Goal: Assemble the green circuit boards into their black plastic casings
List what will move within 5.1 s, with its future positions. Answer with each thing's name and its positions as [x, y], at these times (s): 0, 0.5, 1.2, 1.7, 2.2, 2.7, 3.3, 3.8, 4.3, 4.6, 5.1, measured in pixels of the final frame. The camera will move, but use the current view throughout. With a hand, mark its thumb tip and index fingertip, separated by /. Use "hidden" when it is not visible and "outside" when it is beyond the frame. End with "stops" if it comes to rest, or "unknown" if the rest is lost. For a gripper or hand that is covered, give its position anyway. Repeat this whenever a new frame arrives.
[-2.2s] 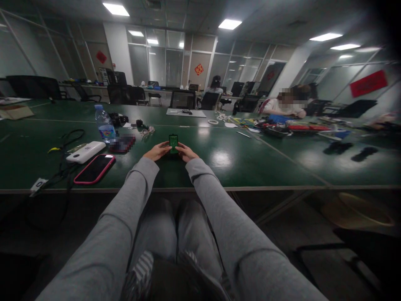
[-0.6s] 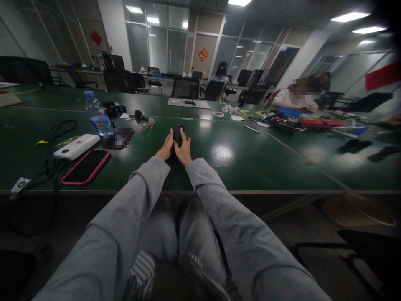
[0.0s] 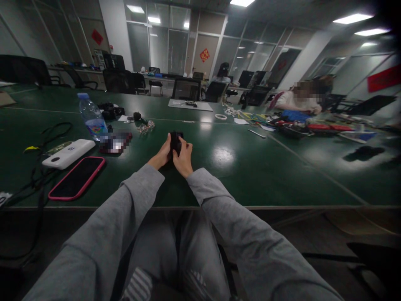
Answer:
black plastic casing: [177, 142] [188, 134] [187, 146] [181, 144] [181, 148] stops
green circuit board with small screen: hidden [173, 144] [173, 149] [172, 148] stops
left hand: [169, 134]/[180, 138] [165, 132]/[177, 140] [178, 144]/[173, 143] [169, 136]/[171, 145] [174, 140]/[172, 145] [175, 141]/[175, 147] [165, 141]/[156, 144] [164, 143]/[152, 145] [165, 143]/[153, 144] [163, 149]/[151, 151] [163, 164]/[156, 157]
right hand: [176, 151]/[179, 138] [191, 141]/[194, 130] [187, 151]/[189, 143] [183, 150]/[183, 143] [186, 147]/[184, 149] [185, 147]/[186, 154] [193, 142]/[198, 153] [196, 141]/[206, 149] [202, 143]/[210, 150] [200, 155]/[204, 156] [194, 170]/[199, 163]

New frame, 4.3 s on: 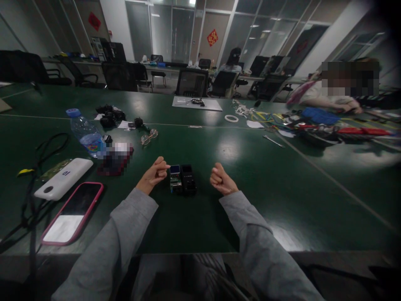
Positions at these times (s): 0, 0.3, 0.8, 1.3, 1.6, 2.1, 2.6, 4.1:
black plastic casing: [189, 179] [189, 179] [189, 179] [189, 179] [189, 179] [189, 179] [186, 177] [195, 171]
left hand: [168, 166]/[155, 166] [166, 174]/[153, 172] [167, 193]/[158, 180] [161, 202]/[156, 188] [163, 202]/[157, 191] [163, 183]/[158, 178] [168, 157]/[170, 152] unknown
right hand: [212, 169]/[221, 172] [210, 185]/[214, 180] [203, 206]/[208, 192] [201, 207]/[206, 195] [200, 206]/[204, 195] [200, 176]/[211, 177] [181, 187]/[182, 173] [196, 176]/[200, 165]

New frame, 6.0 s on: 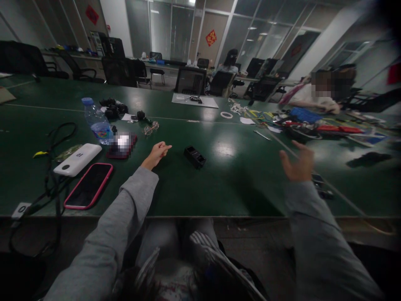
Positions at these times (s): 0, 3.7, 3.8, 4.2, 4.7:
black plastic casing: [195, 157] hidden hidden [199, 150] [182, 153]

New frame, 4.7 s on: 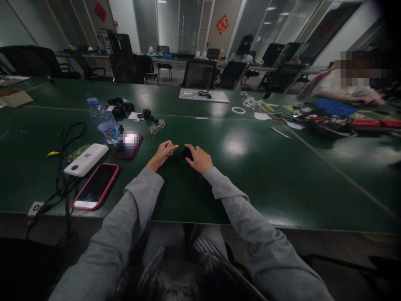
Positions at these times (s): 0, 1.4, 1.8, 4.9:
black plastic casing: [189, 154] [197, 157] [194, 156] [192, 161]
left hand: [179, 146]/[169, 148] [189, 153]/[184, 144] [192, 153]/[190, 147] [186, 165]/[191, 150]
right hand: [188, 158]/[187, 145] [213, 140]/[206, 134] [196, 165]/[198, 150] unknown

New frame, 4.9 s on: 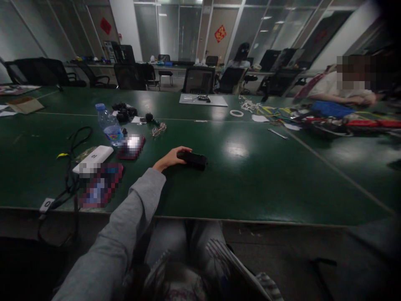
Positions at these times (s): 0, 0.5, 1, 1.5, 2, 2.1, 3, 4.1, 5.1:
black plastic casing: [193, 161] [193, 159] [193, 159] [193, 158] [193, 154] [195, 153] [188, 152] stops
left hand: [187, 164]/[192, 151] [186, 163]/[190, 153] [182, 161]/[189, 156] [180, 158]/[188, 152] [185, 156]/[183, 140] [187, 154]/[182, 142] [188, 147]/[186, 146] stops

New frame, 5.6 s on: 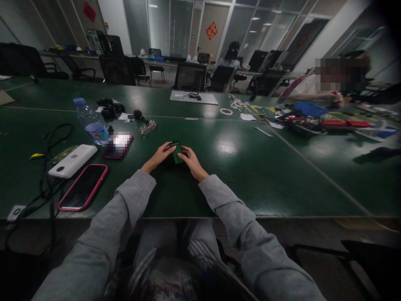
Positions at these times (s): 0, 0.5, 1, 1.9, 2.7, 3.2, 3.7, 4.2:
green circuit board with small screen: [177, 153] [179, 153] [181, 151] [177, 150] hidden hidden hidden [176, 166]
left hand: [176, 147]/[177, 144] [172, 145]/[174, 143] [174, 147]/[175, 145] [176, 149]/[174, 146] [162, 139]/[176, 146] [161, 138]/[178, 145] [166, 139]/[180, 145] [168, 139]/[181, 148]
right hand: [179, 154]/[180, 147] [180, 152]/[183, 146] [183, 151]/[186, 146] [179, 156]/[183, 143] [169, 164]/[175, 144] [167, 165]/[177, 145] [176, 155]/[178, 146] [175, 158]/[178, 147]

